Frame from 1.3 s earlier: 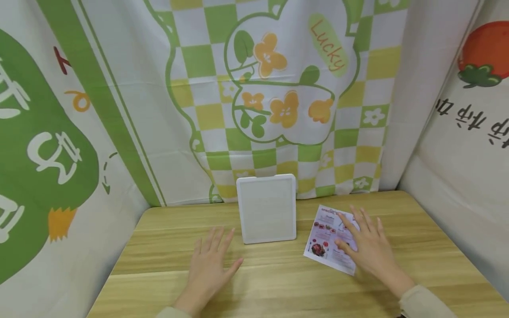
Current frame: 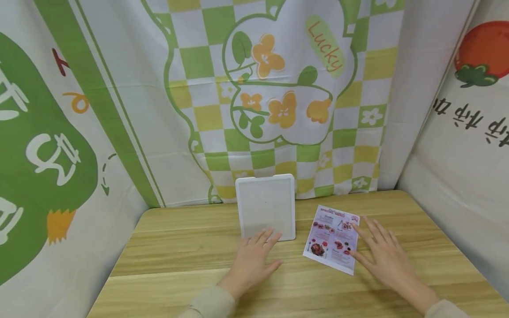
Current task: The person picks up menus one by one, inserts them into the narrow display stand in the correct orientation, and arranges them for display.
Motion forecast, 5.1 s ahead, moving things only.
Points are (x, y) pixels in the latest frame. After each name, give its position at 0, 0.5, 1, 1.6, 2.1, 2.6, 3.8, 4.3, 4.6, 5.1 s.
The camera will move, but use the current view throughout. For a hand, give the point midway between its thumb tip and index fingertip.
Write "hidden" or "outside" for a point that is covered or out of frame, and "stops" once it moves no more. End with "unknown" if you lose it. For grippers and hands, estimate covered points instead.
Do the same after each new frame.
left hand: (274, 244) (289, 244) (298, 244) (306, 245) (308, 245) (309, 246) (310, 247) (309, 245) (307, 241) (307, 236)
right hand: (342, 234) (343, 238) (342, 244) (338, 249) (339, 253) (341, 255) (345, 241) (346, 239) stops

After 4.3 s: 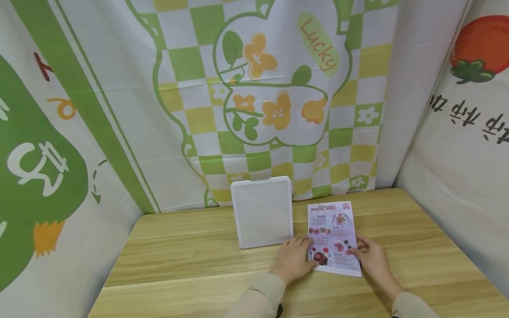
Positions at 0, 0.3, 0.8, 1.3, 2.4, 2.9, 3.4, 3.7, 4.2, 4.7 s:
printed paper menu: (332, 237) (334, 235) (335, 235) (336, 233) (324, 231) (306, 231) (289, 228) (282, 227) (272, 219) (266, 211)
left hand: (307, 248) (306, 243) (305, 238) (304, 234) (292, 237) (276, 239) (259, 239) (252, 238) (243, 233) (236, 225)
right hand: (345, 241) (346, 241) (348, 242) (349, 241) (339, 239) (322, 237) (306, 235) (300, 232) (291, 224) (286, 216)

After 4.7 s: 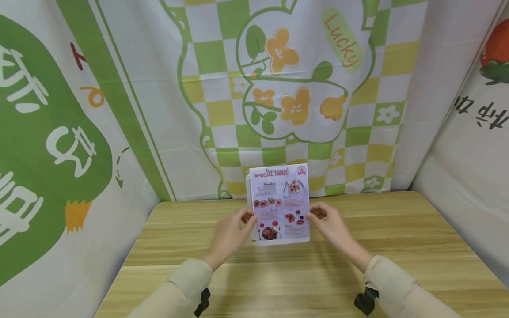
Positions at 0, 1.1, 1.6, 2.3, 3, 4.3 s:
printed paper menu: (281, 205) (280, 170) (280, 148) (274, 133) (270, 133) (267, 145)
left hand: (250, 216) (249, 183) (251, 161) (245, 147) (242, 147) (240, 159)
right hand: (300, 211) (299, 176) (299, 158) (294, 141) (290, 140) (286, 151)

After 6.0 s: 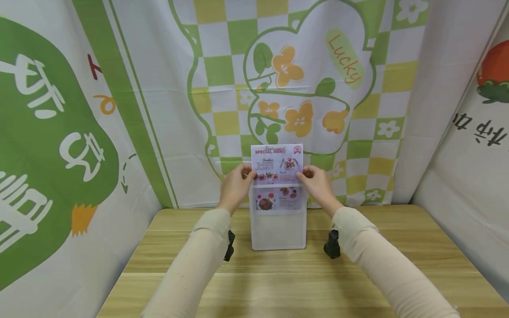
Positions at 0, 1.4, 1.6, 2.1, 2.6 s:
printed paper menu: (278, 180) (278, 200) (278, 201) (279, 209) (279, 214)
left hand: (248, 170) (250, 173) (252, 172) (252, 180) (252, 183)

